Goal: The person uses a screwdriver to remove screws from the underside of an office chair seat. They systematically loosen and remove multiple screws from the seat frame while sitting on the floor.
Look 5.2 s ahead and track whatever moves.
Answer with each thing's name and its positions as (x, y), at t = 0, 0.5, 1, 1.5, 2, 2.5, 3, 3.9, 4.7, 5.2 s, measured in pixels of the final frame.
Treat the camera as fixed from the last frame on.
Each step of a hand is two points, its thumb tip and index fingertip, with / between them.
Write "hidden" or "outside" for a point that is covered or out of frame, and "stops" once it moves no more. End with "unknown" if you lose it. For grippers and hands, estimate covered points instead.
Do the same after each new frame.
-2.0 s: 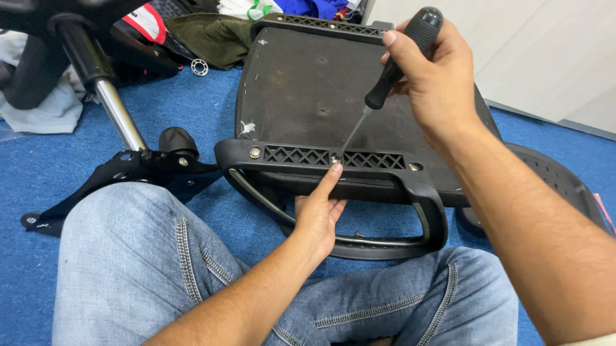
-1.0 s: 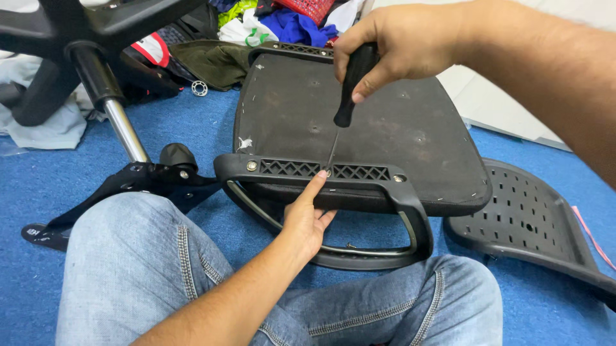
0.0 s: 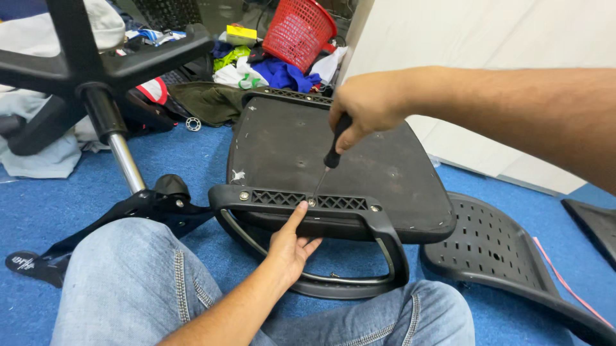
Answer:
right hand: (343, 154)/(344, 140) (332, 137)/(322, 123) (334, 155)/(344, 138) (316, 137)/(319, 145) (330, 149)/(362, 144) (363, 153)/(346, 145) (332, 127)/(370, 137) (339, 135)/(346, 111) (344, 155)/(345, 140) (349, 123)/(379, 129)

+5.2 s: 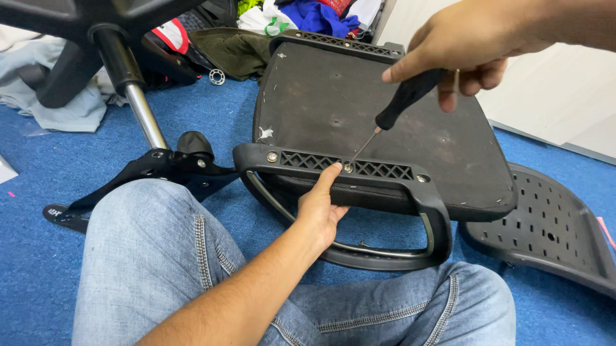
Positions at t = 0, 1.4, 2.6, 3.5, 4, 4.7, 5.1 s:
right hand: (402, 74)/(437, 83) (400, 106)/(397, 92) (400, 74)/(405, 58) (411, 87)/(424, 75) (391, 91)/(417, 76) (402, 95)/(415, 82) (383, 98)/(375, 37)

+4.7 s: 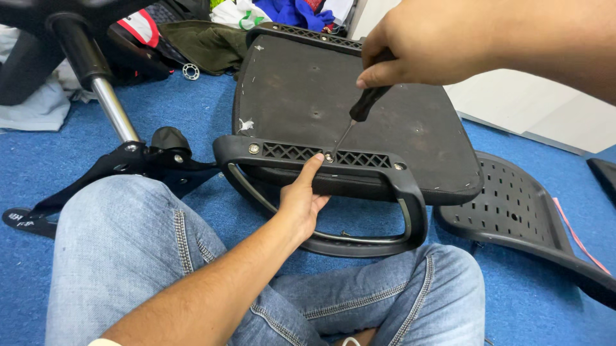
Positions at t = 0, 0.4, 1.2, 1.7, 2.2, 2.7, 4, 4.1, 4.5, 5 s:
black-handled screwdriver: (365, 104) (364, 100) (369, 100) (373, 99) (369, 98) (376, 99) (372, 103) (375, 101) (381, 106) (381, 102)
right hand: (373, 84)/(385, 72) (354, 86)/(344, 26) (373, 70)/(383, 61) (360, 67)/(372, 49) (357, 81)/(370, 41) (382, 86)/(389, 43) (377, 62)/(396, 52) (375, 57)/(402, 33) (403, 66)/(414, 47) (408, 78)/(412, 45)

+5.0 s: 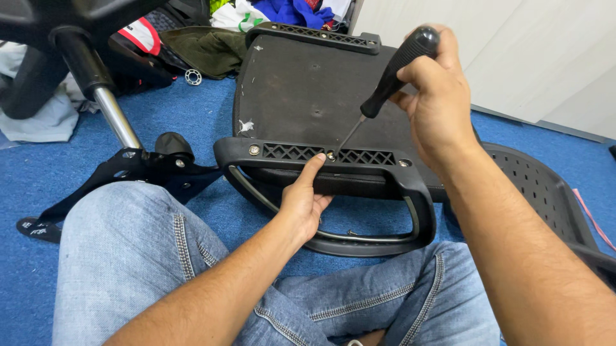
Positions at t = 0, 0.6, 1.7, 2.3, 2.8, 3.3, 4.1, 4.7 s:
black-handled screwdriver: (378, 98) (377, 94) (381, 93) (371, 89) (348, 139) (339, 141) (335, 142) (393, 156)
right hand: (406, 71)/(408, 36) (392, 53)/(403, 23) (407, 66)/(414, 31) (398, 51)/(402, 26) (342, 153)/(345, 141) (334, 156)/(339, 144) (343, 160)/(341, 149) (364, 121)/(385, 124)

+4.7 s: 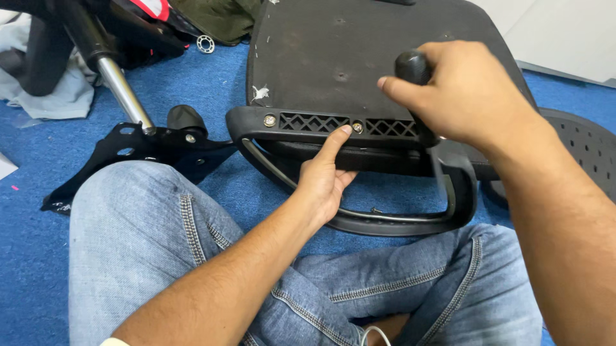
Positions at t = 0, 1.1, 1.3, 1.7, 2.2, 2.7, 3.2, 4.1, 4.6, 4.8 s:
black-handled screwdriver: (425, 127) (448, 99) (441, 101) (438, 168) (428, 184) (467, 103) (446, 83) (397, 46) (405, 47) (405, 51)
right hand: (391, 86)/(416, 89) (496, 58)/(496, 92) (482, 80)/(497, 93) (461, 168)/(481, 184) (442, 200)/(450, 192) (511, 61)/(505, 95) (474, 34)/(478, 67) (405, 3)/outside outside outside

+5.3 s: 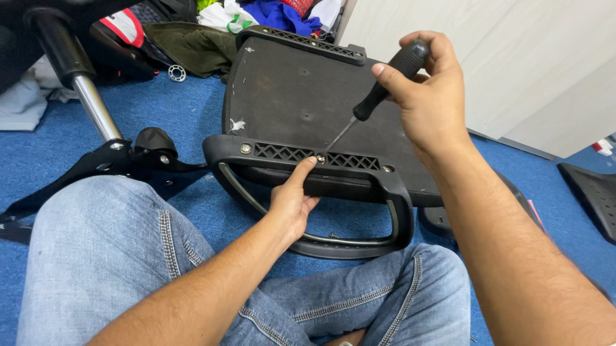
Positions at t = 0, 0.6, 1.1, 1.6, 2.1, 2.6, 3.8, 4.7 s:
black-handled screwdriver: (370, 102) (367, 99) (370, 103) (370, 101) (367, 103) (368, 103) (400, 125) (440, 179)
right hand: (375, 67)/(399, 38) (382, 76)/(410, 37) (396, 79)/(409, 41) (385, 77)/(417, 38) (371, 77)/(398, 46) (379, 76)/(400, 34) (409, 56)/(407, 39) (331, 159)/(328, 155)

